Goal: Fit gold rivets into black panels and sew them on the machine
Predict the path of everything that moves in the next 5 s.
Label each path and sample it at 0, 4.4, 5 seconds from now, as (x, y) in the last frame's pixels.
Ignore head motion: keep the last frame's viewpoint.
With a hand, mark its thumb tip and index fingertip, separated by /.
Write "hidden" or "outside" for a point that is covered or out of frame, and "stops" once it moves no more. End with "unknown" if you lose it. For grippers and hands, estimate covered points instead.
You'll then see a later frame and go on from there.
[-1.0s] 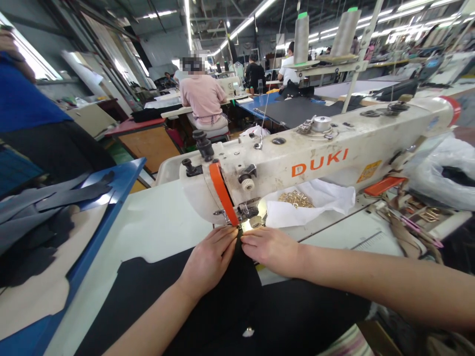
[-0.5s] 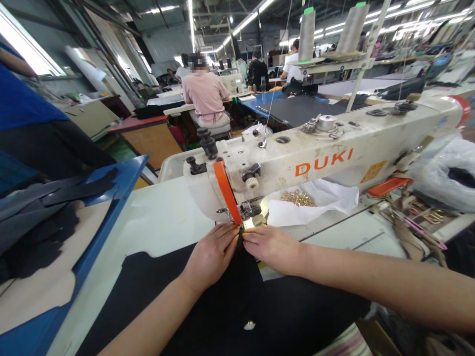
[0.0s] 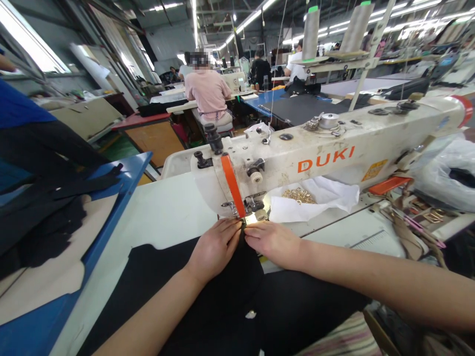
left hand: (241, 234)/(246, 227) outside outside/(100, 309)
right hand: (250, 247)/(250, 246) (238, 291)/(232, 287) outside

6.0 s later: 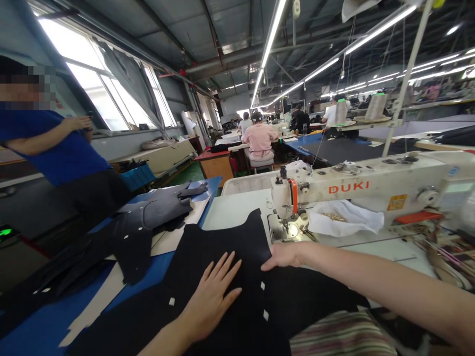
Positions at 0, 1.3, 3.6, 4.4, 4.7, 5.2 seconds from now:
black fabric panel: (230, 292) (248, 295) (263, 227) (264, 258) stops
small black strap tab: hidden hidden outside (373, 237) (275, 241) (272, 242)
left hand: (237, 285)/(241, 258) (257, 253)/(259, 239) unknown
right hand: (262, 271)/(263, 272) (276, 314)/(267, 266) outside (383, 237)/(379, 236) (273, 244)/(276, 244) (269, 239)/(273, 241)

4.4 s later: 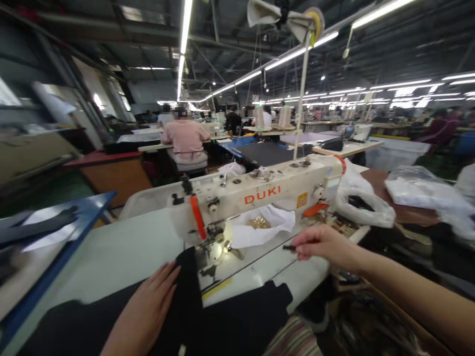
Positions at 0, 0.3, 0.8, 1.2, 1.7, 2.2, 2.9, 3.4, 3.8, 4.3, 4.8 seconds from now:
small black strap tab: (289, 247) (184, 291) (181, 293) hidden hidden hidden hidden hidden (169, 286) (172, 289) (169, 291)
small gold metal ring: hidden hidden hidden hidden hidden (256, 216) (239, 233) (189, 276) (172, 281) (175, 283) (172, 292)
left hand: (175, 293)/(181, 273) (164, 293)/(174, 281) (174, 290)/(180, 289) (172, 275)/(171, 281) (169, 279)/(168, 287) (170, 278)/(169, 286) (169, 279)/(169, 289) (170, 284)/(169, 292) (168, 285)/(166, 298) (172, 288)/(169, 301) (171, 288)/(170, 289)
right hand: (295, 246)/(293, 244) (178, 300)/(187, 295) (173, 293)/(184, 289) (233, 248)/(226, 249) (252, 226)/(250, 228) (258, 219)/(254, 221) (241, 241)/(241, 233) (182, 278)/(196, 276) (168, 282)/(176, 283) (179, 286)/(176, 286) (171, 292)/(175, 290)

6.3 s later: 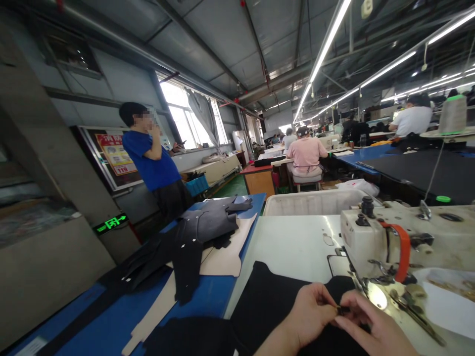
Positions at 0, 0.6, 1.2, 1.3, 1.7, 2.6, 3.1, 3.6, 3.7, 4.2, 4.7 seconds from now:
black fabric panel: (278, 318) (278, 318) (278, 318) (278, 318) (278, 318) (278, 318) outside outside outside outside outside
small black strap tab: (341, 311) (339, 308) (343, 296) (346, 298) (347, 303) (351, 307) (359, 310) (360, 307) (363, 306) (365, 309) (367, 312)
small gold metal ring: (339, 308) (337, 304) (344, 295) (347, 295) (346, 300) (350, 305) (359, 303) hidden hidden hidden hidden
left hand: (339, 316)/(333, 308) (341, 312)/(333, 302) (347, 303)/(342, 299) (347, 303)/(341, 299) (348, 304)/(341, 299) (352, 301)/(350, 300) (352, 320)/(352, 290) (355, 310)/(361, 305) (358, 304)/(365, 311) (359, 303)/(366, 311) (361, 304)/(368, 312)
right hand: (338, 317)/(338, 315) (343, 308)/(345, 320) (349, 303)/(346, 299) (352, 305)/(347, 296) (350, 305)/(345, 303) (365, 318)/(363, 320) (373, 309)/(371, 313) (364, 307)/(361, 311) (363, 306)/(360, 310) (367, 305)/(364, 310) (382, 352)/(365, 327)

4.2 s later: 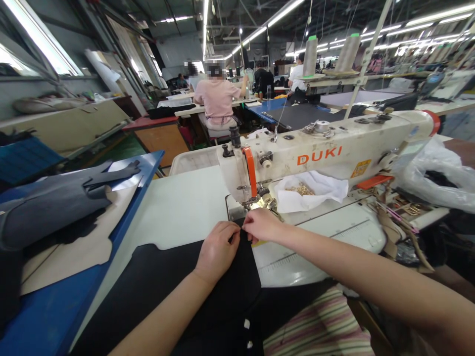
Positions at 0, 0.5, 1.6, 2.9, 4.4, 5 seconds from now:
black fabric panel: (219, 305) (220, 302) (221, 299) (223, 295) stops
right hand: (246, 228)/(244, 233) (249, 255)/(242, 244) (253, 264)/(245, 244) (254, 272)/(247, 267) (252, 265)/(248, 257) (248, 250)/(247, 240)

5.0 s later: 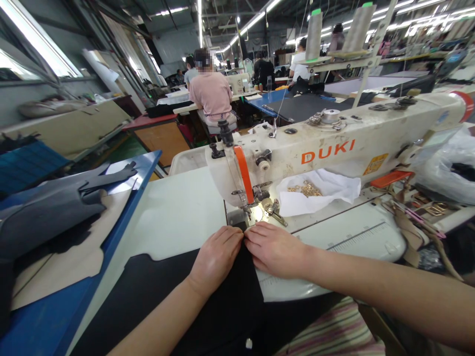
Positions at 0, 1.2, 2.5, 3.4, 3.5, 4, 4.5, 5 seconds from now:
black fabric panel: (221, 311) (218, 315) (233, 284) stops
small black strap tab: (244, 235) (244, 239) (251, 222) stops
left hand: (241, 240)/(247, 237) (241, 247)/(247, 237) (249, 227)/(251, 222) (250, 226)/(250, 226) (250, 225)/(250, 226) (248, 226)/(252, 223) (247, 226)/(251, 224) (249, 222)/(251, 222)
right hand: (249, 259)/(247, 247) (254, 267)/(250, 263) (260, 242)/(258, 243) (259, 248)/(258, 248) (259, 248)/(258, 248) (259, 248)/(258, 248) (257, 244)/(258, 245) (257, 240)/(258, 241)

